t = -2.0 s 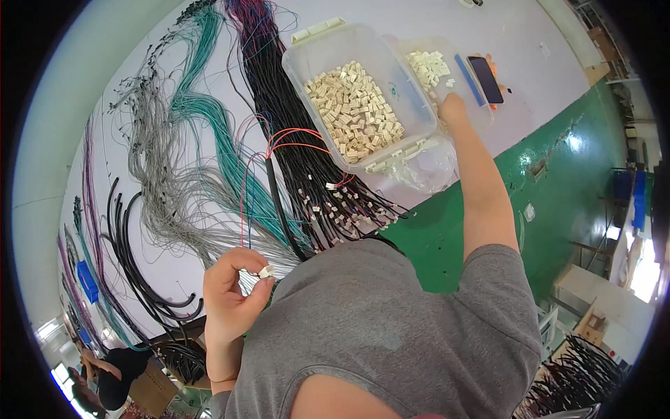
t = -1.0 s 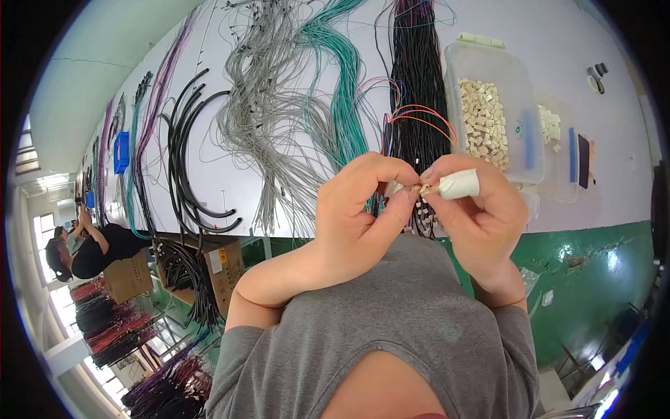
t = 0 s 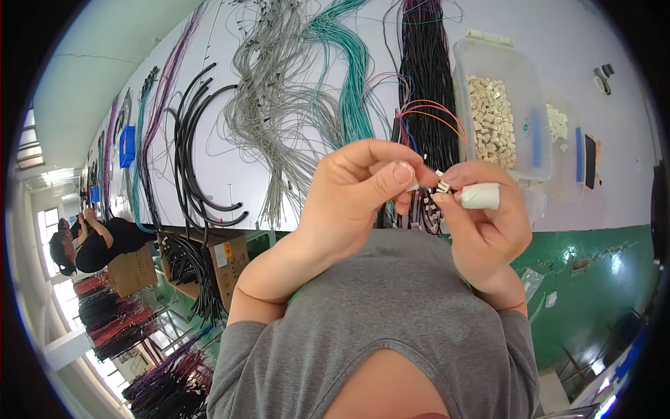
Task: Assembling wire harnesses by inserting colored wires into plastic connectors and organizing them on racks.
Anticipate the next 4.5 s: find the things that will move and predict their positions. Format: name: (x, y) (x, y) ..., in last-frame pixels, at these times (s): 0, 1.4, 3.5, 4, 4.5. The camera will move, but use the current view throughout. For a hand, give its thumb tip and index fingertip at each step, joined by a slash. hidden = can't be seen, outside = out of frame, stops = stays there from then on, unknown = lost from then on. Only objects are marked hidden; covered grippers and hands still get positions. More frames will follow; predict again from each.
black-sleeved wire harness with white connector: (397, 131) (393, 128) (290, 380) outside hidden
small white connector clip: (443, 188) (417, 155) hidden hidden hidden
left hand: (407, 167)/(416, 163) (394, 148)/(401, 150) (325, 412)/(325, 410) outside unknown
right hand: (442, 197)/(464, 191) (425, 195)/(426, 179) unknown

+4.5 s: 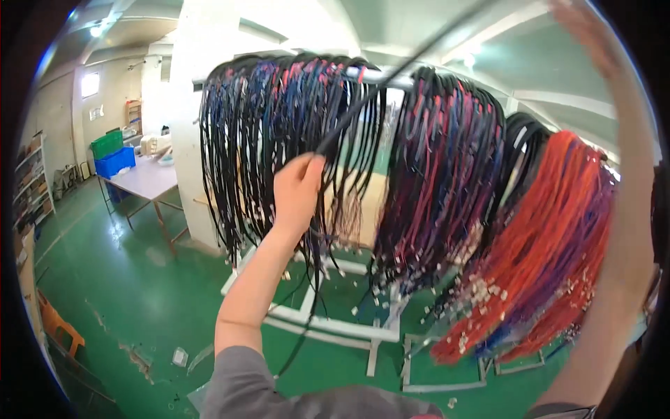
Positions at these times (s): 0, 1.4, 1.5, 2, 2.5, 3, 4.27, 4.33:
orange and blue wire set: hidden hidden hidden hidden (461, 389) (442, 400) (488, 411) (468, 411)
left hand: (324, 164)/(324, 172) (355, 111)/(347, 92) (368, 184)/(363, 174) (437, 391)/(434, 388) (450, 406)/(450, 389) (426, 418)/outside outside outside
right hand: outside/(541, 2) (601, 311)/(593, 290) (608, 314)/(602, 299) (493, 318)/(490, 318) (500, 371)/(492, 374) (552, 377)/(544, 380) outside/(517, 417) (517, 414)/(526, 395)

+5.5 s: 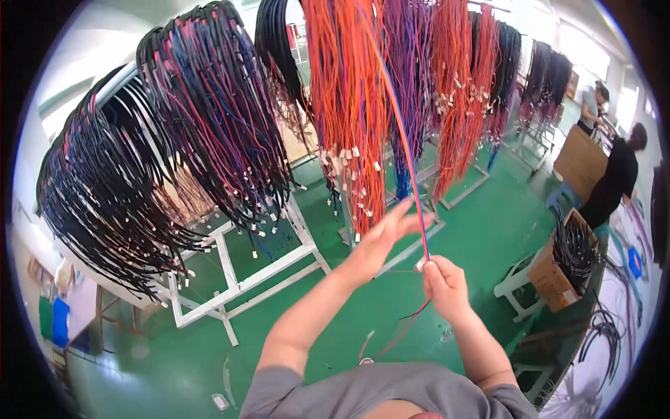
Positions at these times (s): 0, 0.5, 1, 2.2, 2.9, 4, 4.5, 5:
orange and blue wire set: (418, 204) (395, 148) (355, 192) (459, 287) (585, 289) (566, 228) (575, 231) (581, 227)
left hand: (389, 228)/(406, 208) (312, 13)/(322, 15) (345, 138)/(361, 148) (449, 303)/(455, 309) (585, 293)/(581, 304) (565, 226)/(565, 232) (575, 231)/(576, 236) (580, 227)/(581, 230)
right hand: (437, 263)/(426, 269) (447, 250)/(438, 254) (386, 138)/(373, 143) (481, 256)/(469, 255) (604, 276)/(591, 265) (567, 256)/(562, 258) (550, 275)/(551, 279) (589, 258)/(589, 262)

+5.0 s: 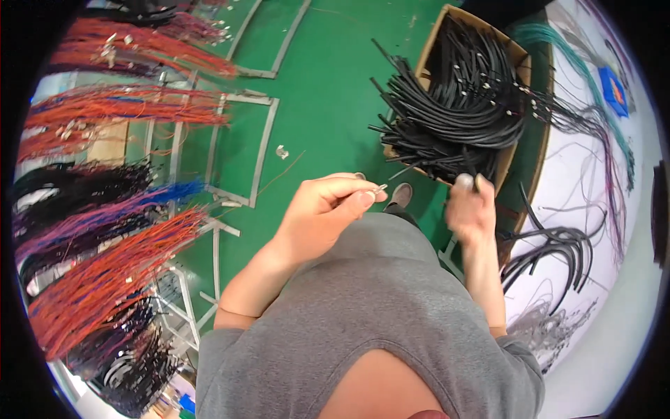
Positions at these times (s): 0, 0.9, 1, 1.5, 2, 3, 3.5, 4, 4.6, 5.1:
orange and blue wire set: (379, 189) (394, 198) (396, 193) (412, 181) (420, 178) (390, 178) (404, 167) (400, 175) (410, 174) (403, 167)
black sleeve tube: (470, 168) (461, 181) (464, 176) (482, 168) (487, 167) (467, 175) (497, 147) (504, 153) (487, 157) (483, 156)
left hand: (371, 195)/(382, 194) (381, 207)/(390, 195) (381, 202)/(389, 189) (408, 187)/(409, 201) (413, 183)/(415, 186) (378, 126)/(403, 135) (378, 185)/(379, 200) (373, 187)/(381, 192) (398, 183)/(395, 191) (403, 167)/(403, 179)
right hand: (479, 179)/(474, 194) (428, 190)/(413, 179) (425, 185)/(413, 175) (432, 173)/(424, 166) (442, 168)/(433, 160) (423, 171)/(405, 168) (487, 142)/(450, 140) (492, 149)/(463, 143) (462, 158)/(435, 154) (451, 148)/(429, 152)

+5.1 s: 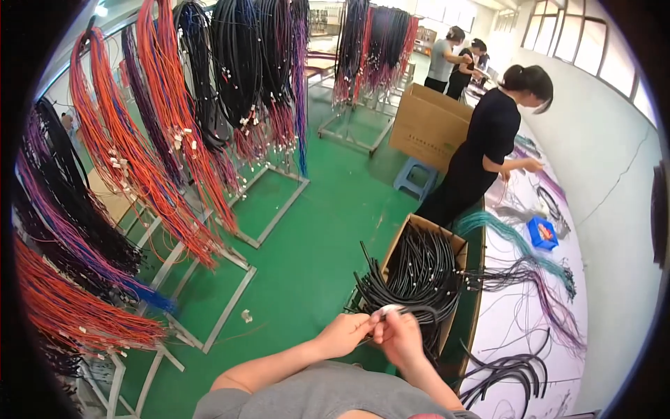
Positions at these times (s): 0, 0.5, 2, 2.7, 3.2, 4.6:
orange and blue wire set: (372, 324) (380, 313) (358, 324) (357, 327) (301, 329) (327, 329)
black sleeve tube: (421, 309) (439, 297) (434, 323) (414, 326) (350, 348) (383, 304)
left hand: (372, 323)/(371, 332) (368, 320)/(371, 326) (349, 324)/(346, 334) (357, 325)/(351, 334) (266, 324)/(259, 334) (321, 330)/(315, 341)
right hand: (402, 308)/(389, 312) (421, 296)/(407, 301) (387, 315)/(377, 313) (378, 320)/(365, 317) (434, 336)/(429, 336) (343, 316)/(341, 316)

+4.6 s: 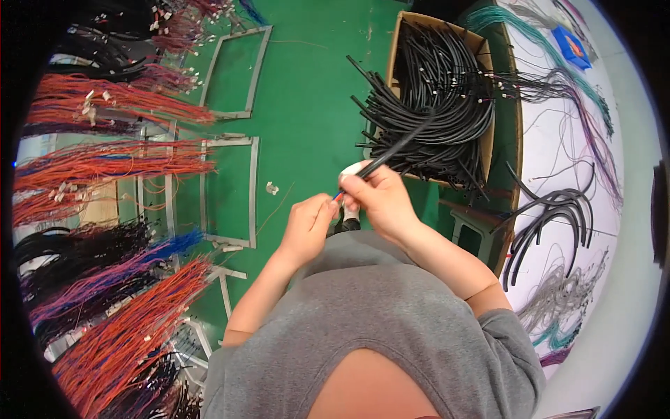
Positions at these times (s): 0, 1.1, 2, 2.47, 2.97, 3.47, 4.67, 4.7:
orange and blue wire set: (338, 197) (345, 204) (254, 261) (351, 113) (343, 155) (219, 356) (178, 385) (179, 384)
black sleeve tube: (403, 141) (429, 148) (344, 180) (318, 211) (286, 251) (255, 325) (182, 352) (183, 351)
left hand: (330, 204)/(329, 218) (326, 219)/(328, 220) (195, 265)/(201, 266) (322, 205)/(315, 170) (274, 265)/(273, 260) (286, 301)/(288, 306) (171, 386)/(178, 381) (173, 386)/(179, 381)
right hand: (351, 176)/(349, 176) (385, 153)/(368, 180) (486, 95)/(479, 95) (342, 131)/(335, 163) unknown

